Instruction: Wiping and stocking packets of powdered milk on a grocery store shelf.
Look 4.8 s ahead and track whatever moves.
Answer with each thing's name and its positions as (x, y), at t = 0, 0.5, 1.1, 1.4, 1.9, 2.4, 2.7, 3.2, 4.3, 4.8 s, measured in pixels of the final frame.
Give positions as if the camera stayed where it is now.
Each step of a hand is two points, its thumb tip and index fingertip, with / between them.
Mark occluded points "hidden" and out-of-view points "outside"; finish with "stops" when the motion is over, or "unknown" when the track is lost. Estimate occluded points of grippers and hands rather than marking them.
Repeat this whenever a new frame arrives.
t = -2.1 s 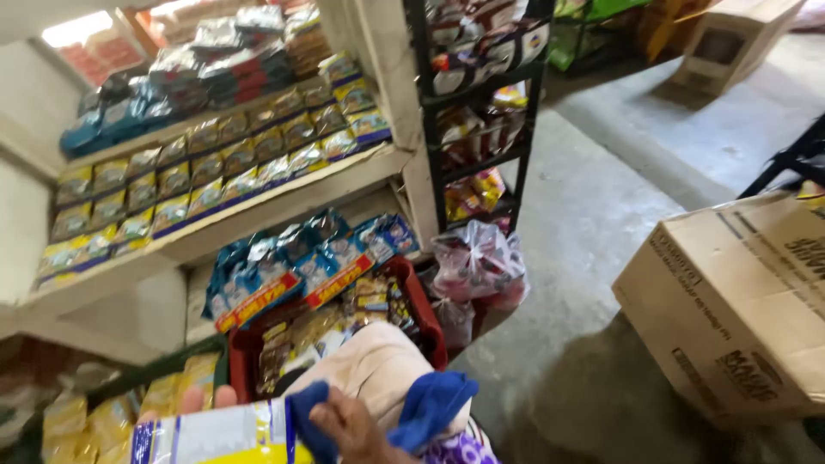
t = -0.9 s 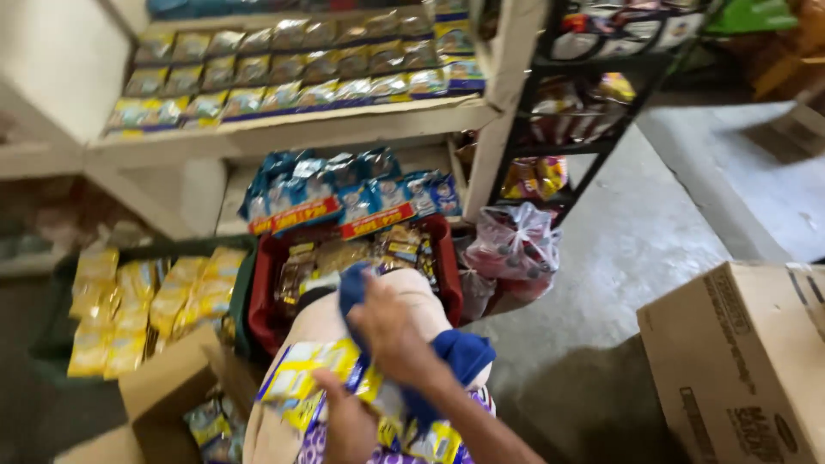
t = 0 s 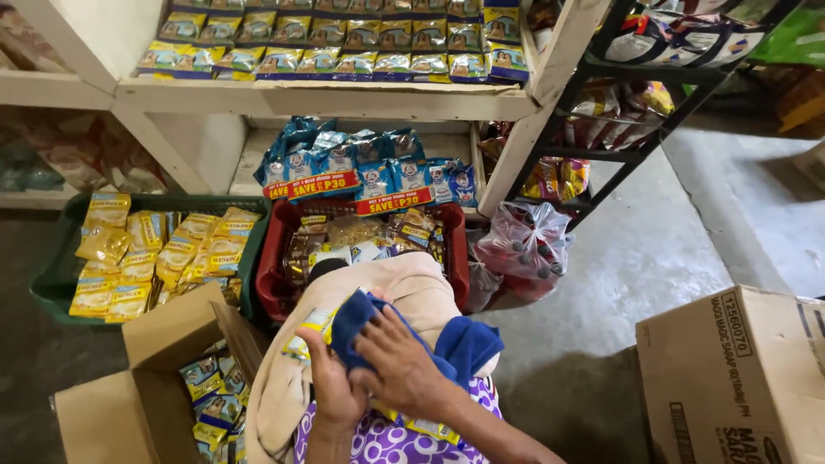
strip of yellow Birch Tree milk sachets: (316, 338) (316, 337) (325, 323) (367, 333) (379, 319) (341, 297) (366, 322) (377, 344) (361, 315) (366, 327)
blue wiping cloth: (412, 343) (415, 338) (423, 351) (435, 335) (446, 349) (429, 344) (443, 343) (440, 354) (437, 332) (431, 337)
left hand: (304, 329)/(362, 302) (317, 328)/(374, 300) (288, 326)/(352, 289) (316, 317)/(371, 289) (361, 317)/(383, 301) (335, 307)/(368, 284) (336, 320)/(366, 296) (348, 335)/(389, 314) (325, 308)/(377, 279) (336, 313)/(390, 288)
right hand: (354, 372)/(355, 327) (362, 354)/(355, 332) (360, 381)/(356, 357) (390, 293)/(386, 273) (425, 305)/(419, 301) (371, 354)/(373, 333) (396, 325)/(399, 313) (366, 300)/(373, 301) (395, 334)/(399, 319) (380, 288)/(386, 280)

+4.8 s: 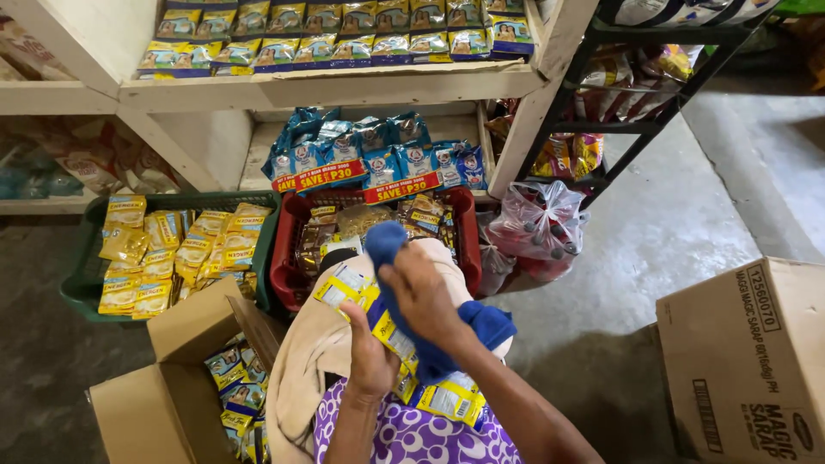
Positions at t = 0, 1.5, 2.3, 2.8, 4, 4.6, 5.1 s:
strip of yellow Birch Tree milk sachets: (374, 316) (365, 304) (337, 294) (341, 294) (361, 282) (352, 281) (367, 304)
blue wiping cloth: (438, 322) (442, 335) (418, 338) (436, 331) (431, 338) (434, 336) (442, 333)
left hand: (343, 304)/(395, 276) (334, 306)/(370, 278) (332, 311)/(379, 284) (318, 310)/(364, 280) (324, 298)/(384, 263) (334, 301)/(383, 271) (339, 324)/(372, 291)
right hand: (385, 277)/(390, 268) (405, 298)/(409, 285) (371, 319)/(371, 292) (373, 357)/(377, 300) (393, 356)/(375, 329) (381, 343)/(372, 309) (410, 289)/(405, 280)

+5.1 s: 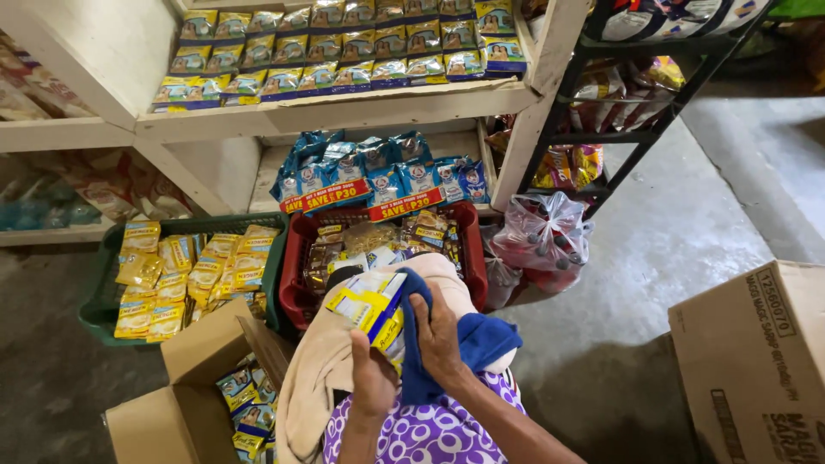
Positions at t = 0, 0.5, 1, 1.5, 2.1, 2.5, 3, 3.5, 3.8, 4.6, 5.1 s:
strip of yellow Birch Tree milk sachets: (371, 313) (372, 313) (341, 319) (333, 298) (348, 305) (361, 312) (332, 308) (347, 316) (347, 320) (353, 309) (346, 285)
blue wiping cloth: (445, 342) (446, 338) (424, 334) (418, 335) (433, 333) (440, 333) (436, 337) (447, 337) (444, 337) (433, 327) (428, 325)
left hand: (343, 332)/(376, 300) (339, 330)/(379, 302) (313, 331)/(358, 300) (294, 337)/(339, 301) (299, 322)/(349, 285) (348, 327)/(369, 295) (346, 314)/(363, 287) (342, 318)/(358, 287) (332, 320)/(349, 282) (331, 306)/(365, 280) (318, 305)/(356, 279)
right hand: (412, 298)/(408, 290) (412, 305)/(418, 279) (371, 333)/(361, 300) (357, 357)/(344, 323) (380, 329)/(370, 298) (400, 282)/(397, 271) (395, 338)/(391, 324) (398, 314)/(398, 294) (400, 312)/(400, 296) (394, 311)/(384, 288) (393, 336)/(379, 308)

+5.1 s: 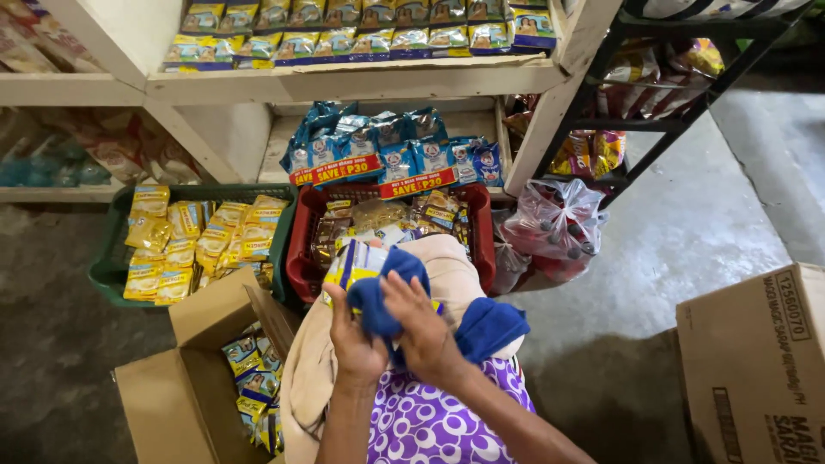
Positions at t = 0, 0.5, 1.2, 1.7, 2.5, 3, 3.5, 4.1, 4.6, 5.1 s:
strip of yellow Birch Tree milk sachets: (356, 268) (352, 285) (269, 269) (379, 304) (401, 212) (380, 91) (394, 125) (382, 112) (367, 136) (388, 175)
blue wiping cloth: (436, 312) (435, 322) (438, 346) stops
left hand: (327, 287)/(366, 262) (348, 309)/(385, 292) outside/(198, 162) (234, 232)/(295, 217) (327, 261)/(344, 242) (351, 65)/(346, 48) (378, 72)/(378, 72) (354, 88)/(347, 81) (358, 88)/(354, 87) (339, 192)/(352, 197)
right hand: (402, 322)/(389, 293) (394, 345)/(381, 314) (392, 310)/(385, 276) (477, 341)/(468, 333) (438, 210)/(423, 191) (408, 59)/(398, 47) (423, 81)/(422, 81) (420, 100)/(421, 87) (383, 111)/(400, 23) (384, 115)/(391, 110)

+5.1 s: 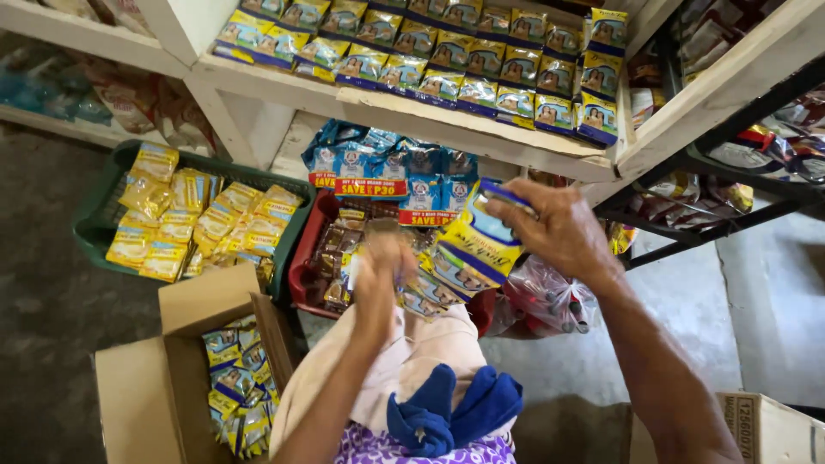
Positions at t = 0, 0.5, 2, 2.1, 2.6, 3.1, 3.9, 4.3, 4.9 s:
strip of yellow Birch Tree milk sachets: (462, 255) (422, 281) (438, 284) (440, 283) (444, 300) (453, 319) (479, 279) (485, 256) (520, 190)
left hand: (397, 249)/(405, 252) (354, 267)/(375, 246) (432, 316)/(430, 303) (434, 313)/(427, 304) (431, 314)/(421, 312) (430, 301)/(418, 302) (469, 278)/(455, 254) (470, 243)/(473, 241) (508, 116)/(501, 123)
right hand: (489, 209)/(492, 199) (523, 273)/(517, 266) (448, 322)/(463, 287) (449, 320)/(465, 290) (448, 343)/(477, 284) (429, 364)/(475, 291) (483, 273)/(491, 256) (496, 282)/(524, 241) (524, 271)/(534, 247)

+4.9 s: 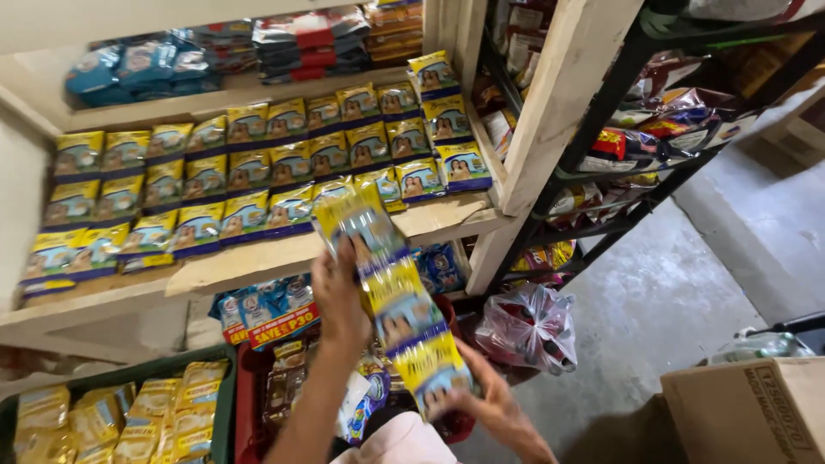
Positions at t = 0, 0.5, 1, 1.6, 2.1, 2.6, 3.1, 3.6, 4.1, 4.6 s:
strip of yellow Birch Tree milk sachets: (400, 303) (373, 142) (375, 123) (378, 129) (377, 129) (380, 124) (381, 125) (389, 122) (395, 118) (384, 130)
left hand: (339, 244)/(345, 240) (315, 103)/(327, 98) (341, 82)/(338, 86) (356, 100)/(349, 99) (375, 81)/(344, 86) (365, 95)/(344, 85) (365, 105)/(336, 76) (409, 93)/(401, 65) (401, 96)/(377, 66) (408, 157)/(382, 135)
right hand: (448, 392)/(451, 342) (426, 218)/(437, 179) (405, 192)/(392, 163) (389, 187)/(387, 174) (387, 187)/(387, 168) (394, 183)/(391, 160) (400, 184)/(395, 159) (405, 172)/(401, 158) (410, 176)/(405, 161) (421, 181)/(413, 165)

